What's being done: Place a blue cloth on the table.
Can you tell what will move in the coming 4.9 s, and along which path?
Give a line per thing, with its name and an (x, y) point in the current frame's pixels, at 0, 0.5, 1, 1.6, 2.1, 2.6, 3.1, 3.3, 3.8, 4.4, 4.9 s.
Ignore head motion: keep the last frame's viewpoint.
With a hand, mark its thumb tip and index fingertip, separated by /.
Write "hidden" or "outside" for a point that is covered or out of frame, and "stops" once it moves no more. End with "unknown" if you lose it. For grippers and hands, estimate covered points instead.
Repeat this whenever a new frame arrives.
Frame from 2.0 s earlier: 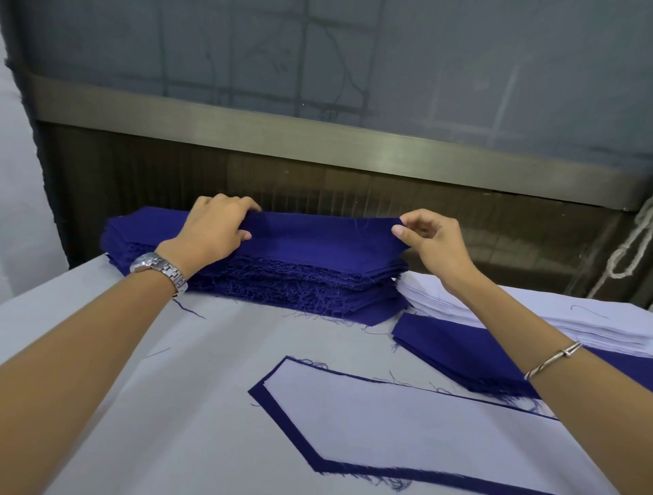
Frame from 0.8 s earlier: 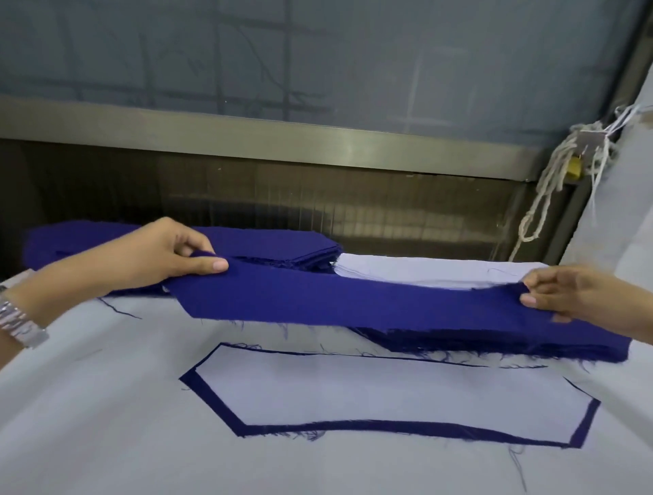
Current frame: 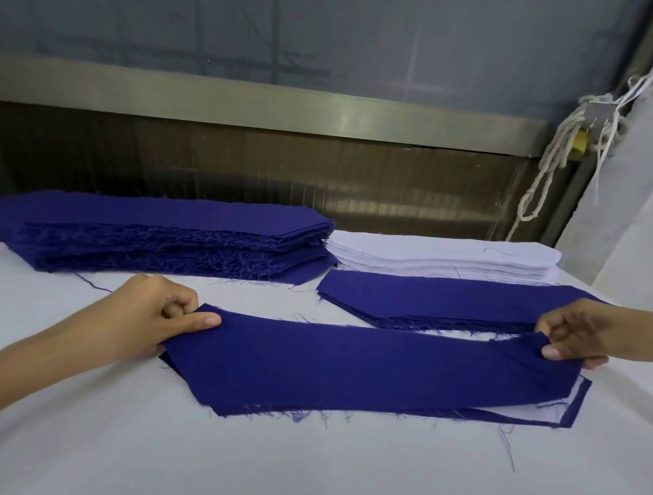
blue cloth piece: (375, 367) (373, 374) (368, 376) (381, 373) hidden hidden hidden (403, 308) (459, 280) (453, 298) (459, 298)
left hand: (216, 318)/(183, 331) (216, 327)/(187, 334) (213, 329)/(187, 329) (177, 272)/(145, 281) unknown
right hand: (523, 345)/(523, 346) (536, 346)/(532, 347) (552, 369)/(550, 358) (523, 331)/(532, 331) unknown

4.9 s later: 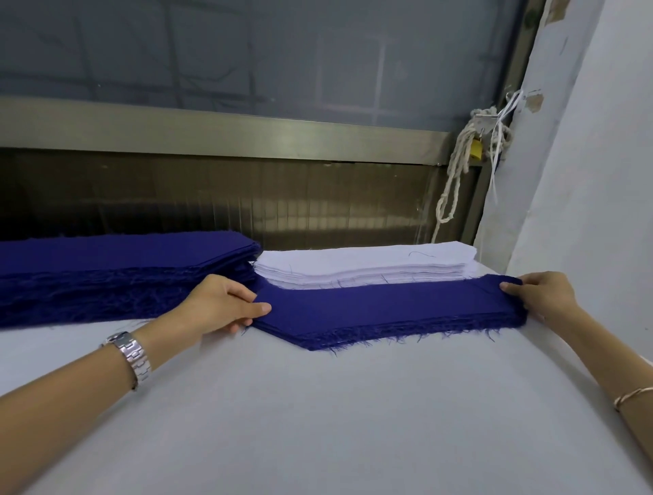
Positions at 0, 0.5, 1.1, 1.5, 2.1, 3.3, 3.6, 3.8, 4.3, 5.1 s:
blue cloth piece: (102, 254) (102, 254) (102, 254) (91, 254) (95, 254) (132, 239) (231, 309) (274, 351) (324, 403) (335, 405)
left hand: (270, 309)/(257, 304) (173, 247)/(172, 250) outside outside outside outside (50, 291)/(62, 307) (107, 338)/(114, 356) (172, 387)/(148, 400) (150, 394)/(113, 374)
right hand: (501, 290)/(510, 298) (420, 259)/(417, 254) (230, 228)/(235, 237) (221, 231)/(233, 240) (222, 227)/(219, 219) (321, 213)/(320, 213) (400, 266)/(403, 277) (436, 309)/(455, 314) (467, 355)/(480, 349) (487, 360)/(504, 349)

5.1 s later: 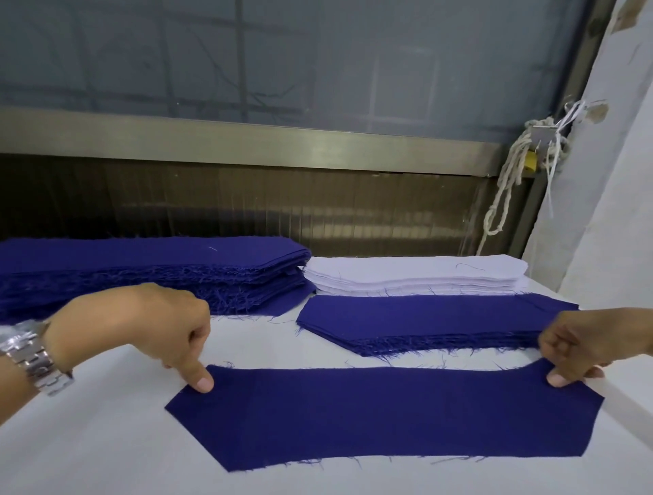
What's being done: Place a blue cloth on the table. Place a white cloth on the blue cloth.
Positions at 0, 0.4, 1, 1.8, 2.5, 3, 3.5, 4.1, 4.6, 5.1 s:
white cloth piece: (416, 268) (416, 268) (416, 268) (419, 267) (424, 267) (420, 251) (389, 358) (388, 405) stops
left hand: (220, 385)/(187, 364) (319, 258)/(314, 259) (328, 251)/(324, 262) (334, 258)/(336, 242) (337, 252)/(338, 251) (311, 224)/(307, 232) (231, 330)/(222, 345) (235, 379)/(203, 392) (228, 386)/(208, 384) (217, 388)/(204, 373)
right hand: (544, 380)/(563, 370) (529, 275)/(529, 285) (507, 260)/(512, 276) (515, 255)/(515, 253) (526, 258)/(528, 256) (544, 246)/(545, 244) (547, 334)/(554, 338) (527, 371)/(530, 372) (539, 379)/(540, 374) (541, 378)/(543, 377)

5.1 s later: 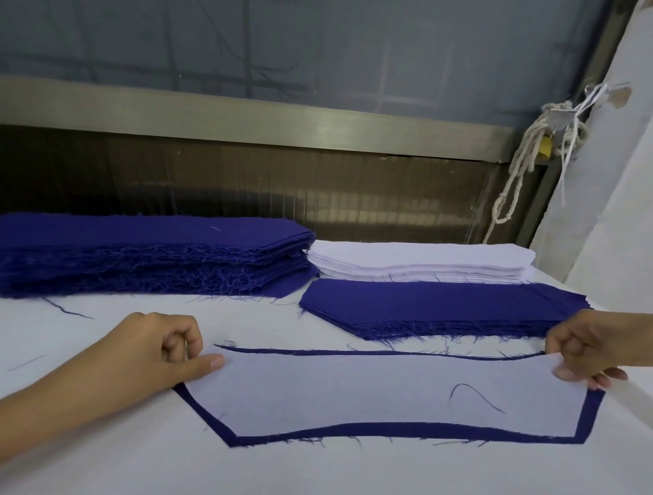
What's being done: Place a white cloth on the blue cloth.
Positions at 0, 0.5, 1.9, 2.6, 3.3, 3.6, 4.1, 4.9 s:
white cloth piece: (420, 255) (420, 255) (417, 255) (424, 253) (415, 246) (401, 305) (388, 388) (387, 389)
left hand: (220, 365)/(207, 351) (213, 311)/(203, 311) (343, 241)/(335, 239) (342, 234)/(338, 231) (301, 210)/(295, 231) (262, 265)/(244, 292) (237, 358)/(214, 380) (234, 366)/(169, 362)
right hand: (544, 367)/(546, 366) (549, 348)/(567, 351) (520, 250)/(522, 239) (538, 248)/(527, 248) (544, 252)/(545, 255) (551, 310)/(580, 317) (552, 363)/(571, 363) (532, 367)/(536, 364)

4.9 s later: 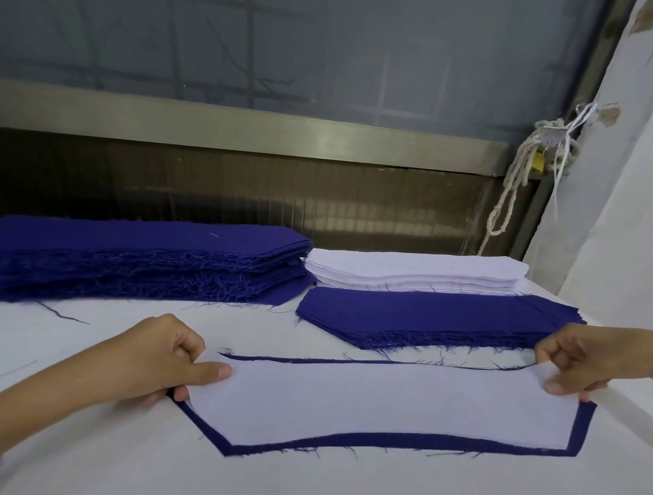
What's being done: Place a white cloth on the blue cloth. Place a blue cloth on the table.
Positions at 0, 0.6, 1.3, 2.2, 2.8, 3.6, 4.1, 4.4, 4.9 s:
white cloth piece: (383, 399) (396, 390) (389, 397) stops
blue cloth piece: (148, 236) (148, 236) (148, 236) (134, 234) (136, 227) (183, 208) (286, 240) (363, 322) (386, 400)
left hand: (230, 374)/(165, 368) (189, 310)/(159, 330) (146, 219)/(148, 222) (116, 229)/(129, 226) (108, 230)/(113, 186) (121, 185)/(111, 175) (174, 211)/(179, 218) (207, 294)/(214, 299) (222, 369)/(213, 378)
right hand: (526, 379)/(530, 376) (529, 379)/(544, 362) (333, 240)/(330, 248) (276, 230)/(276, 230) (289, 227)/(279, 219) (340, 190)/(338, 184) (450, 227)/(453, 228) (521, 300)/(518, 303) (546, 371)/(527, 373)

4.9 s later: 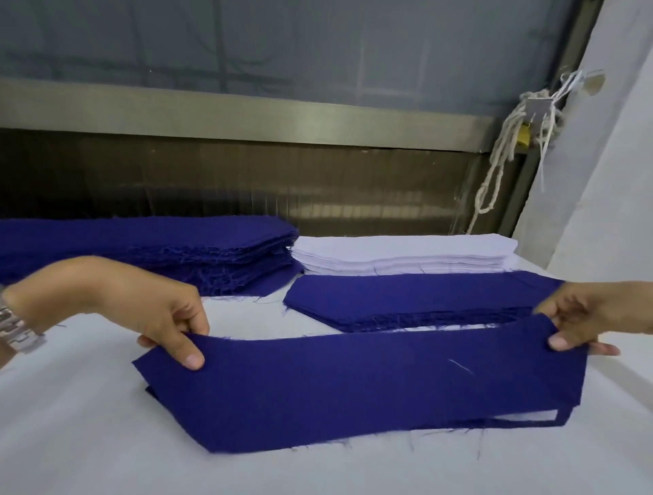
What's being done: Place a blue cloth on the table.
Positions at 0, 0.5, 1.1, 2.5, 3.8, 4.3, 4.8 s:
blue cloth piece: (372, 384) (371, 390) (374, 385) (374, 382) (424, 295) stops
left hand: (205, 364)/(198, 373) (205, 369)/(184, 376) (207, 363)/(176, 357) (207, 363)/(198, 355) (307, 284)/(295, 295) (279, 258)/(264, 270) (147, 211)/(137, 211)
right hand: (534, 344)/(517, 347) (535, 354)/(517, 353) (533, 358)/(541, 347) (540, 340)/(531, 332) (543, 286)/(553, 283) (532, 276)/(542, 256) (390, 243)/(384, 239)

